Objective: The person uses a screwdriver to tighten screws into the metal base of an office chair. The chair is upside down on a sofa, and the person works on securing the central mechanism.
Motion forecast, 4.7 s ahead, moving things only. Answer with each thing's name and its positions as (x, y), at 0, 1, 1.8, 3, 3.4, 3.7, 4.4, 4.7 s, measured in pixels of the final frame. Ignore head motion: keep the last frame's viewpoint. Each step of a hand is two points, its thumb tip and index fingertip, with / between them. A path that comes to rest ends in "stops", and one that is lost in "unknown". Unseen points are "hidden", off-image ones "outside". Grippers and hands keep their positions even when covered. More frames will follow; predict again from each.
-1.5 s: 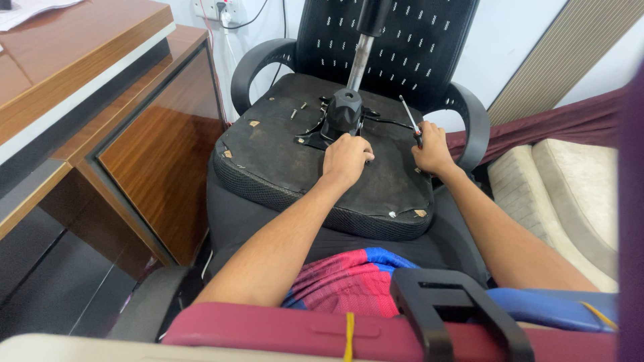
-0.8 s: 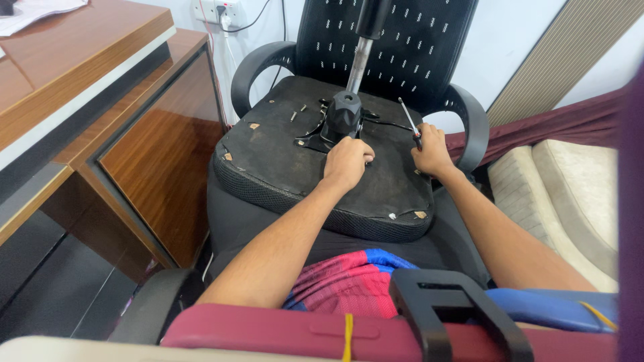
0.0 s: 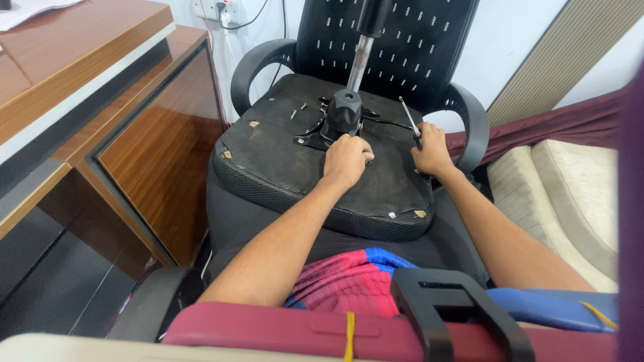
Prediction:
screwdriver with dark handle: (416, 130) (416, 130) (416, 133) (394, 144) (384, 153) (391, 155) (394, 160) (395, 160)
left hand: (372, 154)/(371, 155) (374, 156)/(366, 158) (372, 160)/(362, 161) (353, 151)/(362, 152) (351, 141)/(348, 145) (347, 136)/(318, 111) (348, 138)/(321, 122) (348, 136)/(320, 124)
right hand: (417, 149)/(419, 129) (417, 149)/(418, 128) (417, 151)/(419, 132) (376, 148)/(378, 148) (365, 158)/(366, 161) (374, 151)/(372, 154) (372, 158)/(372, 162) (372, 159)/(370, 161)

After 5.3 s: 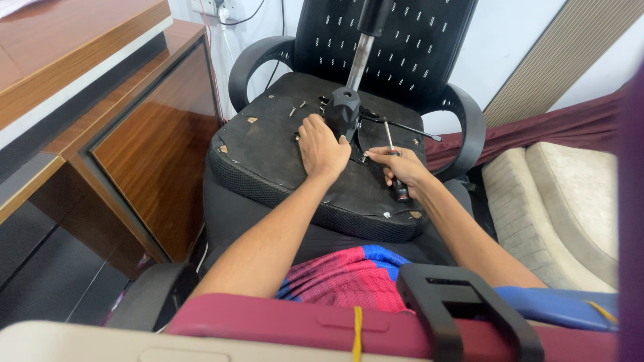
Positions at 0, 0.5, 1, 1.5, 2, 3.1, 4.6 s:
left hand: (342, 137)/(322, 124) (368, 156)/(372, 154) (365, 155)/(369, 155) (366, 156)/(368, 155) (370, 156)/(366, 156) (366, 154)/(367, 149) (365, 156)/(368, 155)
right hand: (371, 156)/(368, 155) (395, 145)/(384, 146) (379, 152)/(378, 152) (375, 157)/(381, 157) stops

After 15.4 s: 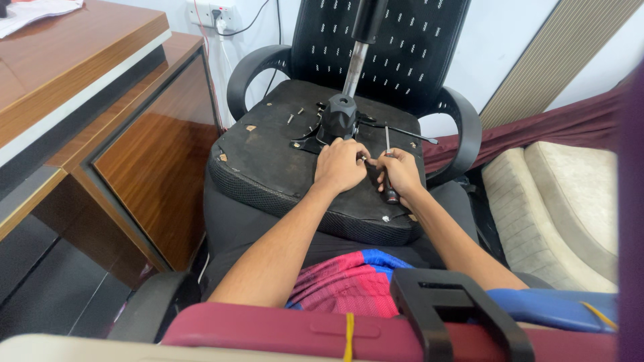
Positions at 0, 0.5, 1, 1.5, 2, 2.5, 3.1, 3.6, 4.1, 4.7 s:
left hand: (362, 162)/(365, 161) (367, 159)/(365, 160) (354, 165)/(364, 154) (358, 169)/(361, 159) (358, 171)/(359, 161) (357, 172)/(361, 160) (375, 161)/(365, 159) (369, 158)/(366, 158) stops

